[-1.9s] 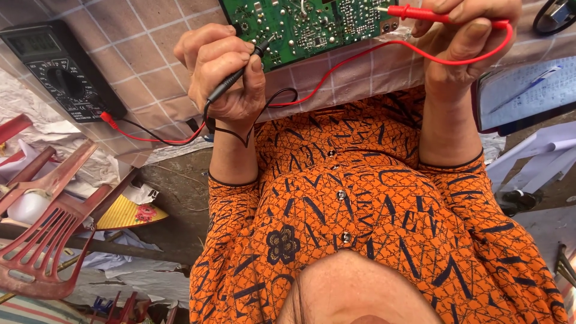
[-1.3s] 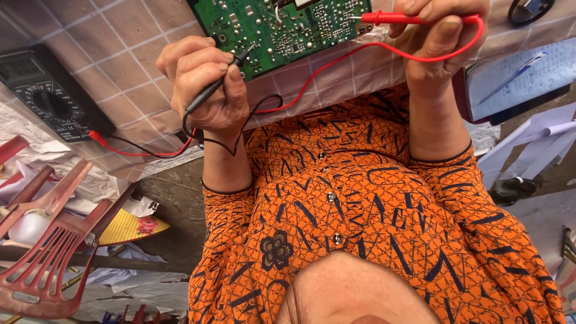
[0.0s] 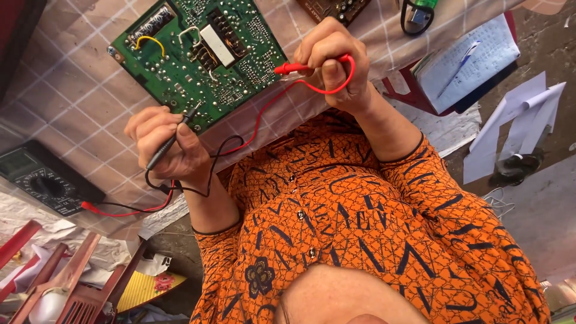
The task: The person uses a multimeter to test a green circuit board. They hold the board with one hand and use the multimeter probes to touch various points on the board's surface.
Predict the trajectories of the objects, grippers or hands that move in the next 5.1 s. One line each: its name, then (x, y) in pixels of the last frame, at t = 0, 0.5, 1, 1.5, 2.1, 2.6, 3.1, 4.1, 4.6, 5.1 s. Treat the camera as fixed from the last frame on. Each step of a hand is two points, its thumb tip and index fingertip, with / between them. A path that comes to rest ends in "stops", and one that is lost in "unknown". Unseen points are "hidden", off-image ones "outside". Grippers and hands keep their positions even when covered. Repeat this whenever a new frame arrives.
red multimeter probe: (304, 67) (303, 60) (303, 62) (306, 55) (299, 62) (306, 57) (303, 58) (306, 52) (307, 52) (312, 51)
right hand: (329, 64)/(312, 67) (334, 55)/(321, 55) (334, 54)/(324, 52) (342, 42)/(329, 45) (332, 52)/(319, 52) (341, 42)/(329, 46) (339, 45)/(327, 47) (344, 42)/(333, 44) (345, 42)/(334, 42) (350, 41)/(339, 43)

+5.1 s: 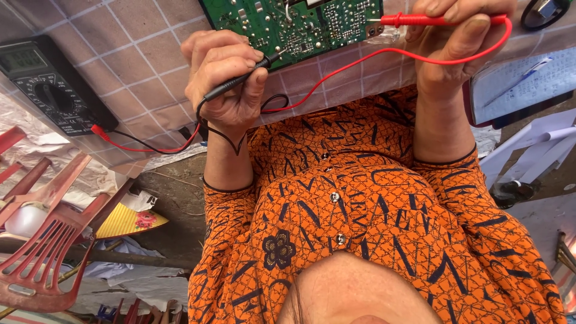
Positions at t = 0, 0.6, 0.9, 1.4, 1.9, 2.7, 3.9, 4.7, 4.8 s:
right hand: (485, 20)/(456, 18) (478, 20)/(448, 19) (477, 21)/(448, 20) (480, 17)/(457, 18) (477, 17)/(453, 20) (474, 13)/(449, 16) (471, 12)/outside (470, 14)/outside (469, 15)/outside

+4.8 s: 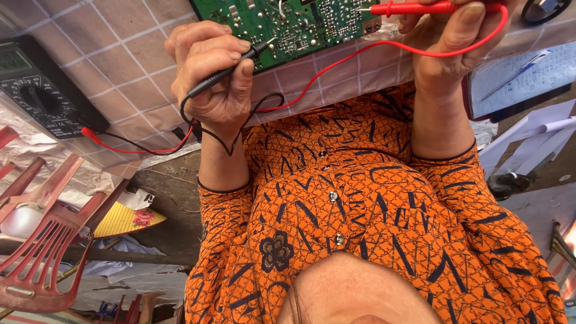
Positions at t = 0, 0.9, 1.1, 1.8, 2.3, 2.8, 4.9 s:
right hand: (469, 6)/outside (470, 6)/outside (477, 0)/outside (466, 12)/outside (465, 5)/outside (469, 10)/(466, 1) (475, 12)/outside

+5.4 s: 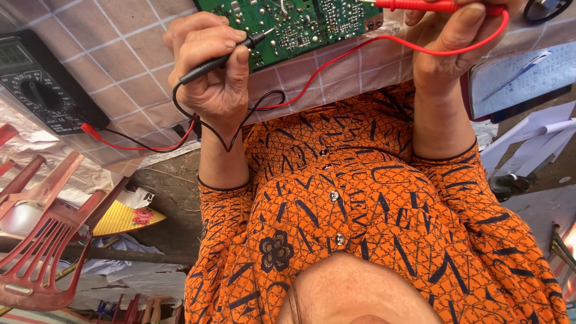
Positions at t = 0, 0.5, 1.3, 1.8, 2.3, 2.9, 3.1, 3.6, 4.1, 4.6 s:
red multimeter probe: (420, 5) (423, 5) (429, 5) (427, 1) outside outside outside (430, 3) (446, 9) (450, 7)
black multimeter probe: (216, 63) (220, 67) (224, 65) (220, 47) (218, 51) (216, 48) (217, 48) (224, 53) stops
left hand: (241, 47)/(230, 47) (245, 52)/(235, 51) (253, 47)/(243, 47) (246, 31)/(238, 29) (245, 37)/(237, 33) (244, 33)/(237, 30) (245, 34)/(237, 31) (255, 38)/(243, 38) (256, 40)/(242, 41) (254, 39)/(239, 40)
right hand: (470, 5)/outside (471, 4)/outside (477, 7)/(459, 2) (481, 1)/outside outside outside outside (485, 9)/outside (501, 8)/(469, 4) (504, 9)/(470, 4)

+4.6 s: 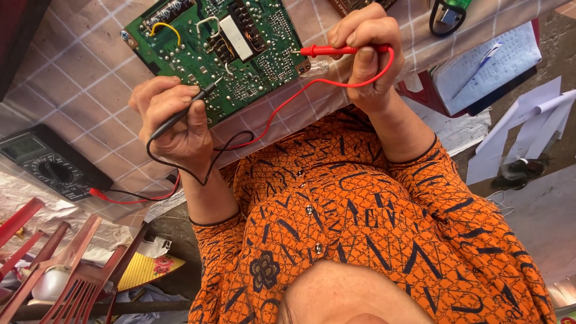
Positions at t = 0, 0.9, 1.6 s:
right hand: (368, 46)/(351, 44) (364, 46)/(361, 37) (364, 44)/(352, 36)

